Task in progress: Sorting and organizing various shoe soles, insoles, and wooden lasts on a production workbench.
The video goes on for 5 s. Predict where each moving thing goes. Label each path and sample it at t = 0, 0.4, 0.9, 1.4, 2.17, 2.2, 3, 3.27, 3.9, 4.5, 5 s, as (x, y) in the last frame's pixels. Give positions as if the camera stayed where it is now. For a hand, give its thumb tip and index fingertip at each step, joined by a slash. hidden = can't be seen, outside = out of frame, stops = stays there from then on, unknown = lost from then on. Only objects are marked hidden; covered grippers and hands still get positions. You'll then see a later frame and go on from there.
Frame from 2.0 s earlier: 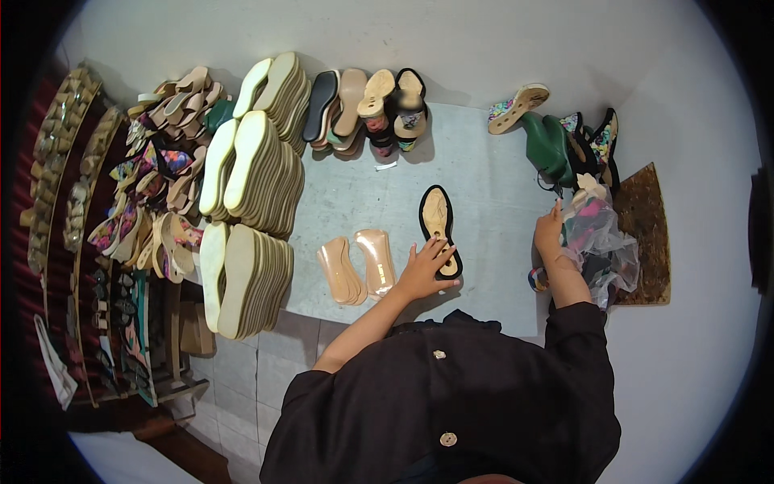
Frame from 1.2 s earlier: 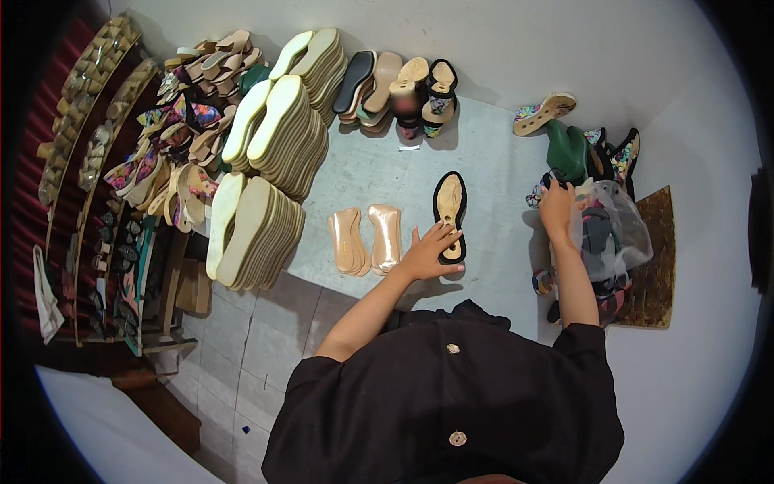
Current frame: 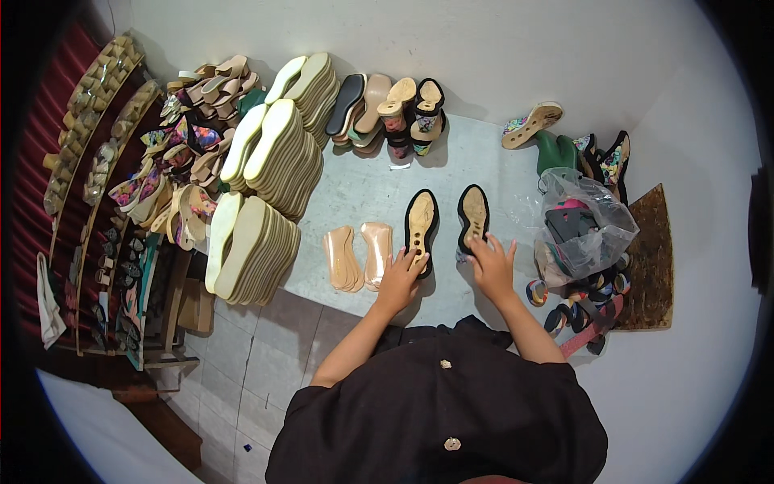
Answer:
black-edged wooden wedge sole with floral sides: (421, 230) (421, 230) (424, 235) (443, 246) (444, 257) (445, 258) (455, 255) (458, 254) (435, 101) (436, 97) (431, 90)
black-edged wooden wedge sole with floral sides: (473, 220) (466, 234) (456, 235) (466, 224) (452, 226) (452, 226) (429, 232) (429, 239) (396, 95) (406, 97) (398, 88)
left hand: (423, 283)/(429, 257) (433, 282)/(423, 249) (440, 281)/(413, 249) (458, 284)/(451, 265) (423, 228)/(426, 207) (420, 232)/(420, 211) (422, 252)/(410, 230) (425, 247)/(415, 231) (384, 95)/(381, 95) (394, 94)/(397, 102) (381, 89)/(385, 94)
right hand: (470, 260)/(469, 242) (456, 291)/(462, 265) (446, 283)/(463, 256) (491, 269)/(485, 242) (473, 276)/(496, 262) (476, 273)/(497, 260) (439, 282)/(466, 256) (458, 277)/(465, 257) (448, 117)/(445, 104) (449, 106)/(446, 96) (443, 93)/(457, 91)

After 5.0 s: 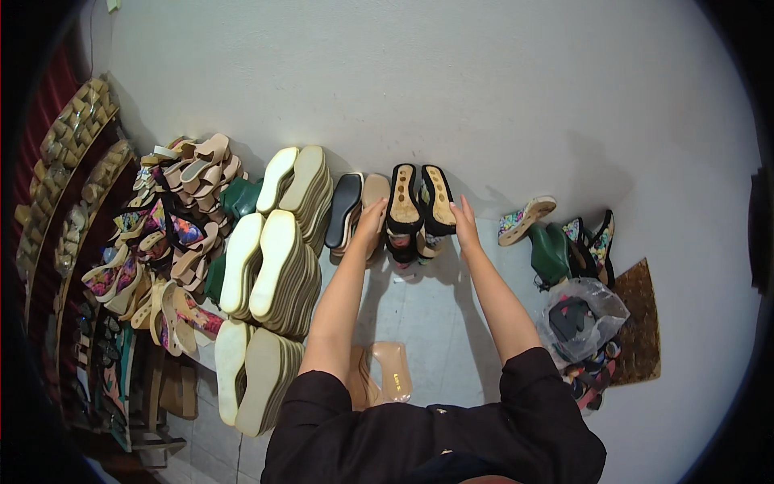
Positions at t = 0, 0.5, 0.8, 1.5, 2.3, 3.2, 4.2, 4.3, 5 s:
black-edged wooden wedge sole with floral sides: (574, 240) (574, 240) (574, 240) (574, 240) (574, 240) (574, 240) (529, 263) (520, 271) (467, 318)
clear plastic bag of straps: (579, 319) (579, 319) (579, 319) (579, 319) (570, 323) (562, 331) stops
left hand: (387, 200)/(388, 200) (386, 275)/(381, 261) (359, 286)/(357, 270) (361, 356)/(349, 338) (479, 355)/(473, 329) (566, 349)/(572, 329) (531, 290)/(513, 279) (522, 295)/(512, 288) (459, 342)/(447, 330)
right hand: (452, 205)/(461, 197) (444, 227)/(460, 208) (439, 223)/(448, 211) (418, 350)/(423, 333) (591, 341)/(622, 337) (577, 362)/(577, 351) (547, 309)/(546, 299) (540, 317)/(538, 306) (541, 219)/(549, 204)

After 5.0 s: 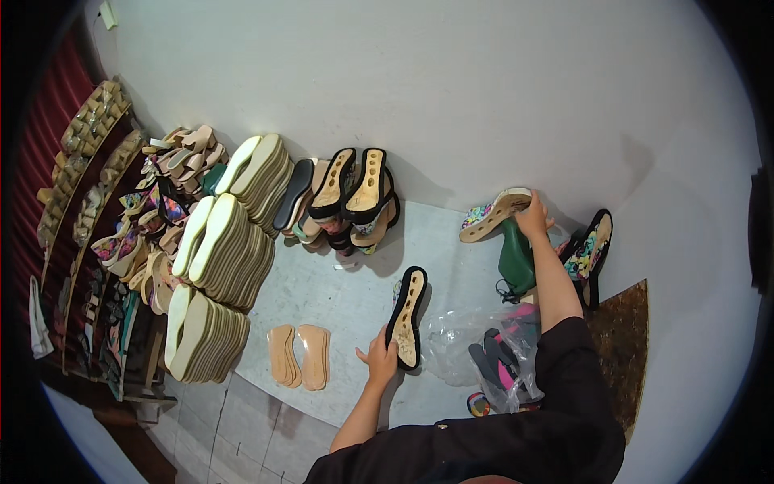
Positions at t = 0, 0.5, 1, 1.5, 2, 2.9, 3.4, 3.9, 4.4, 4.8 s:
black-edged wooden wedge sole with floral sides: (406, 317) (395, 317) (363, 337) (361, 344) stops
tan wooden wedge sole with floral sides: (495, 215) (492, 225) (428, 347) (412, 377) (410, 396) (415, 363) (404, 345) stops
black-edged wooden wedge sole with floral sides: (559, 274) (559, 274) (559, 274) (559, 274) (559, 274) (559, 274) (559, 274) (559, 274) (561, 264) (567, 261)
large black-edged wedge sole with floral sides: (589, 248) (589, 248) (589, 248) (589, 248) (589, 248) (589, 248) (586, 252) (589, 246) (587, 261) (627, 247)
black-edged wooden wedge sole with floral sides: (587, 291) (587, 291) (587, 291) (587, 291) (587, 291) (587, 291) (591, 288) (594, 285) (597, 282) (613, 303)
left hand: (394, 342)/(387, 326) (378, 336)/(372, 325) (346, 351)/(342, 343) (352, 345)/(341, 322) (360, 336)/(361, 311) (418, 392)/(407, 346) (419, 367)/(411, 336) (457, 329)/(458, 308) (537, 307)/(550, 294) (547, 290)/(559, 284)
right hand: (519, 214)/(531, 196) (515, 191)/(527, 181) (446, 313)/(455, 291) (438, 354)/(451, 337) (451, 418)/(465, 412) (421, 322)/(437, 305) (566, 287)/(581, 276) (566, 266)/(592, 259) (564, 287)/(579, 286) (611, 281)/(622, 273)

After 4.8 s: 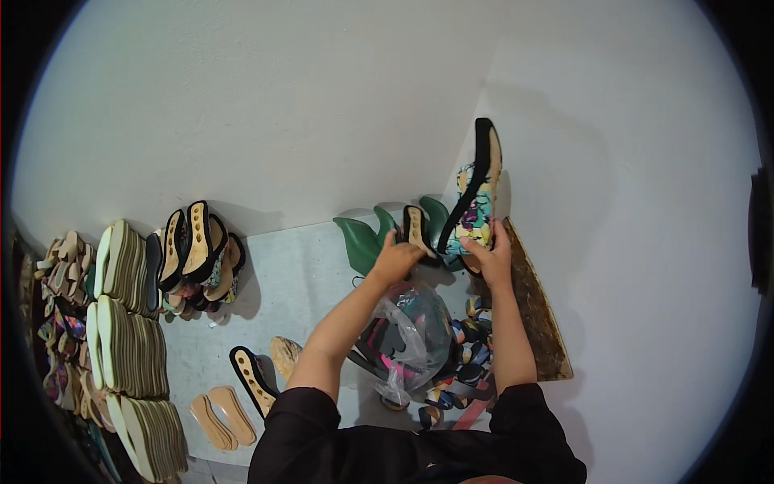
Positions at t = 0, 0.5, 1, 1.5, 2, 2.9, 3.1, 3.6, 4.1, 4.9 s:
black-edged wooden wedge sole with floral sides: (417, 234) (248, 307) (192, 389) (208, 388) (189, 391) stops
large black-edged wedge sole with floral sides: (474, 197) (357, 278) (212, 383) (218, 389) (222, 390) (226, 385) (249, 377) (259, 361) (266, 366) (294, 374)
black-edged wooden wedge sole with floral sides: (472, 263) (356, 386) (239, 433) (205, 426) (169, 416) (169, 416) (169, 416) (196, 398) (216, 396) (217, 389)
left hand: (412, 267)/(422, 257) (261, 350)/(248, 332) (216, 424)/(210, 413) (213, 422)/(211, 411) (222, 407)/(207, 375) (220, 390)/(228, 377) (212, 390)/(195, 372) (254, 424)/(249, 404) (248, 427)/(246, 412) (242, 401)/(228, 381)
right hand: (465, 239)/(479, 225) (368, 328)/(375, 295) (230, 404)/(235, 387) (240, 409)/(245, 387) (234, 375)/(236, 360) (239, 405)/(249, 384) (262, 395)/(270, 382) (272, 378)/(275, 366) (279, 383)/(284, 370) (313, 397)/(315, 380)

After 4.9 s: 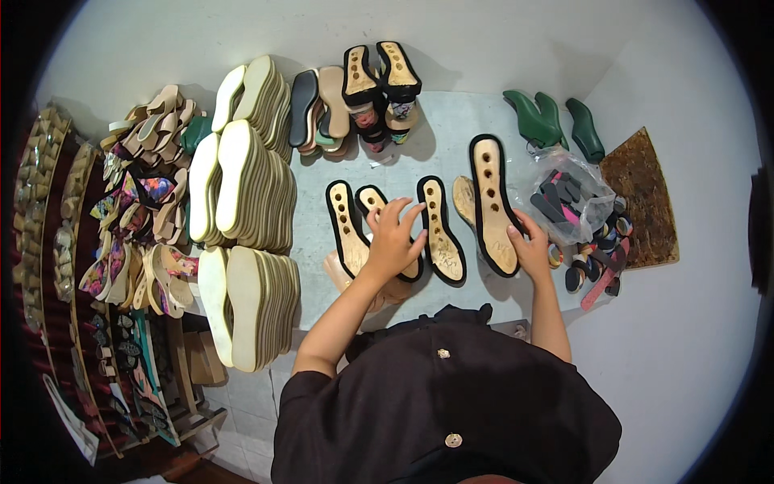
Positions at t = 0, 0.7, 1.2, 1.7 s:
tan wooden wedge sole with floral sides: (466, 206) (486, 220) (522, 216) (516, 218)
large black-edged wedge sole with floral sides: (492, 206) (423, 244) (474, 228) (479, 232)
left hand: (423, 237)/(421, 208) (412, 264)/(403, 252) (477, 243)/(462, 240) (419, 225)/(440, 212)
right hand: (509, 230)/(508, 215) (490, 246)/(494, 223) (506, 261)/(522, 232) (508, 266)/(518, 234)

